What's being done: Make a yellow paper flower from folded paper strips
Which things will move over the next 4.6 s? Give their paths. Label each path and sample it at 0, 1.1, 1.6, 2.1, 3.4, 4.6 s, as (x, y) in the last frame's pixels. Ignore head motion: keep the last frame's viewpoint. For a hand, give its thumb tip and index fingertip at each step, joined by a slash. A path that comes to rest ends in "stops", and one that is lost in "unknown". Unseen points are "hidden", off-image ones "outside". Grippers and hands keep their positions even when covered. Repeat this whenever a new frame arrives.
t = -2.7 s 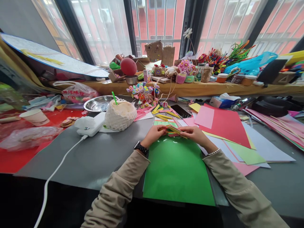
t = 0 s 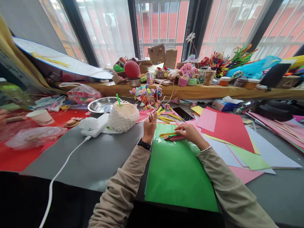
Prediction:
bunch of folded colored paper strips: (173, 136) (170, 133) (170, 127) (168, 126) (171, 127) (165, 126)
left hand: (157, 113)/(154, 123) (166, 122)/(161, 128) (162, 121)/(160, 128) (169, 125)/(170, 131) (171, 129)/(169, 129) (164, 124)/(163, 131)
right hand: (176, 132)/(174, 131) (177, 134)/(176, 134) (180, 126)/(182, 127) (171, 126)/(172, 127) (174, 126)/(170, 128) (179, 133)/(173, 130)

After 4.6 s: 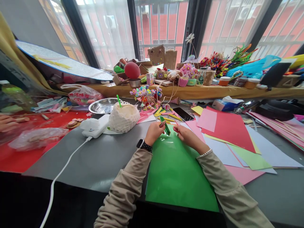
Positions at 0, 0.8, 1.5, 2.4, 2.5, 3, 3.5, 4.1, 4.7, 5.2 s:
bunch of folded colored paper strips: (165, 126) (171, 128) (171, 128) (174, 125) (174, 125) (170, 129) (169, 129) (169, 130) (169, 129) (166, 127)
left hand: (164, 125)/(164, 132) (171, 129)/(170, 133) (173, 130)/(172, 131) (172, 126)/(171, 128) (171, 123)/(170, 128) (176, 127)/(177, 127) (175, 127)/(174, 129) (175, 126)/(171, 130) (165, 118)/(169, 125) (173, 121)/(177, 125)
right hand: (180, 134)/(173, 131) (172, 126)/(173, 127) (174, 124)/(174, 125) (175, 125)/(175, 126) (176, 124)/(176, 125) (173, 128)/(172, 130) (174, 130)/(170, 129) (171, 132)/(171, 133) (172, 128)/(172, 129) (170, 129)/(169, 132)

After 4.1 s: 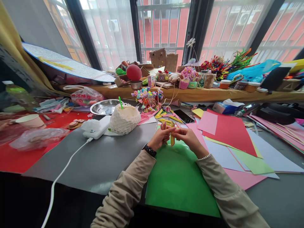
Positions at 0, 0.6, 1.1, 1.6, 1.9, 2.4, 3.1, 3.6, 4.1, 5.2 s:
bunch of folded colored paper strips: (171, 132) (170, 132) (167, 129) (169, 128) (171, 130) (170, 128) (171, 140) (172, 141) (174, 137) (174, 141)
left hand: (176, 129)/(172, 132) (166, 120)/(170, 127) (174, 123)/(178, 127) (178, 126)/(177, 134) (177, 131)/(177, 138) (175, 130)/(175, 135) (178, 147)/(171, 149) (179, 152)/(171, 151) (174, 143)/(176, 138) (168, 144)/(171, 139)
right hand: (172, 134)/(172, 136) (173, 131)/(172, 131) (171, 131)/(170, 134) (178, 128)/(178, 125) (169, 131)/(166, 128) (167, 128)/(165, 120) (177, 141)/(172, 134) (177, 146)/(173, 141) (181, 140)/(180, 138) (180, 143)/(179, 142)

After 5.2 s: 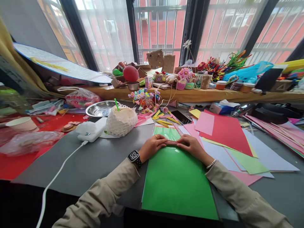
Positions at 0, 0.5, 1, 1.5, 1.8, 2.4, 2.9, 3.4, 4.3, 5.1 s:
bunch of folded colored paper strips: (171, 143) (172, 144) (169, 143) (168, 142) (168, 136) (168, 133) (167, 133) (168, 132) (170, 136) (170, 139)
left hand: (166, 146)/(169, 141) (166, 144)/(169, 143) (166, 144)/(170, 143) (166, 142)/(168, 141) (168, 141)/(167, 130) (171, 133)/(171, 133) (170, 132)/(170, 133) (171, 136)/(170, 130) (167, 140)/(168, 139) (167, 140)/(167, 141)
right hand: (177, 145)/(176, 143) (177, 145)/(176, 144) (171, 143)/(172, 144) (172, 143)/(172, 144) (173, 139)/(173, 140) (172, 136)/(173, 138) (170, 139)/(171, 135) (174, 136)/(174, 137) (172, 137)/(175, 141) (171, 138)/(174, 142)

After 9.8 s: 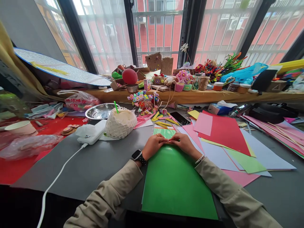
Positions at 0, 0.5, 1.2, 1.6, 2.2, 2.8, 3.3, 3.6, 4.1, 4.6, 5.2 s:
thin pink thread: hidden hidden hidden hidden hidden hidden hidden (175, 107) (177, 96) (172, 80) (172, 104)
right hand: (169, 142)/(168, 142) (169, 143)/(170, 143) (172, 141)/(171, 139) (190, 118)/(188, 118) (189, 116)/(187, 116) (183, 116)/(183, 117) unknown

